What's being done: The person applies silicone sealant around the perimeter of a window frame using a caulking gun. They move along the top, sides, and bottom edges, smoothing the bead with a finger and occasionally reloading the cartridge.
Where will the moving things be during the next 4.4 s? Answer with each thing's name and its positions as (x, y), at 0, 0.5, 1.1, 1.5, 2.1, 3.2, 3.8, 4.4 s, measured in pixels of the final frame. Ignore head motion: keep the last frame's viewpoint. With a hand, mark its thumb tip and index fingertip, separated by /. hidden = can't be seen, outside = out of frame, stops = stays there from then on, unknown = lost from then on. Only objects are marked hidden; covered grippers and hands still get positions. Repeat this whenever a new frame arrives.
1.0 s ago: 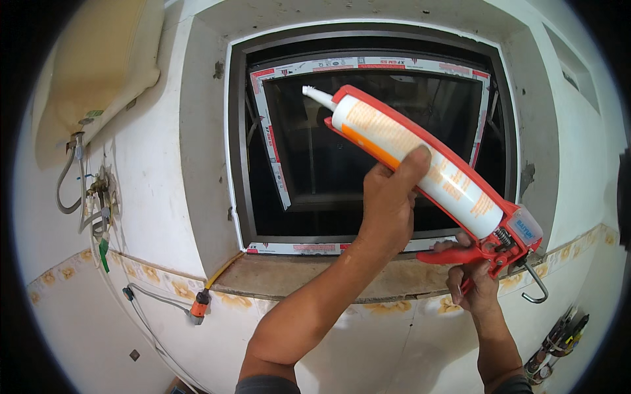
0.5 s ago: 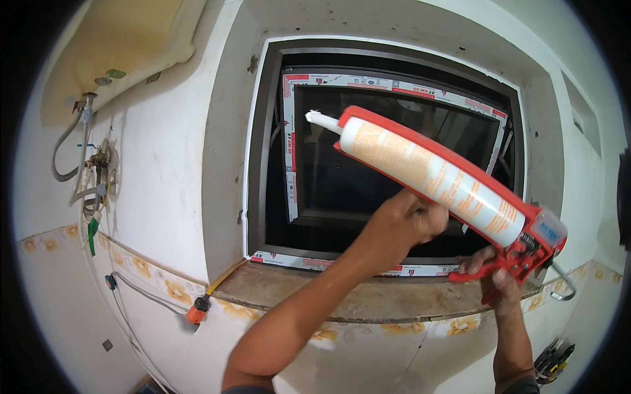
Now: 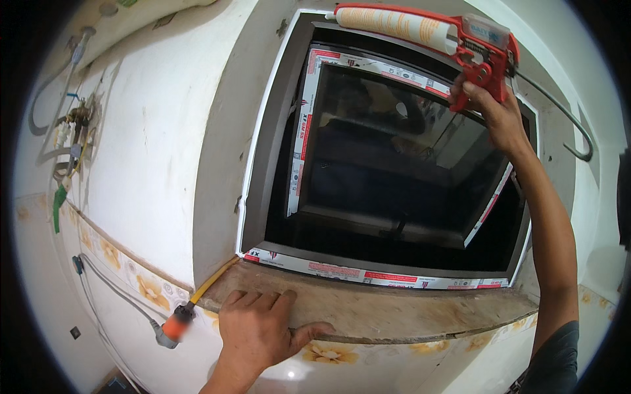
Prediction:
red caulking gun with sealant cartridge: (444, 37) (395, 10) (387, 2) (382, 1) (381, 2) (391, 2) (409, 10) (426, 21)
left hand: (328, 331)/(286, 302) (322, 346)/(285, 308) (318, 349)/(284, 308) stops
right hand: (467, 84)/(459, 82) (416, 43)/(416, 44) (408, 34)/(408, 36) (404, 30)/(405, 31) (404, 30)/(405, 35) (412, 32)/(416, 40) (430, 41)/(433, 50) (446, 53)/(447, 63)

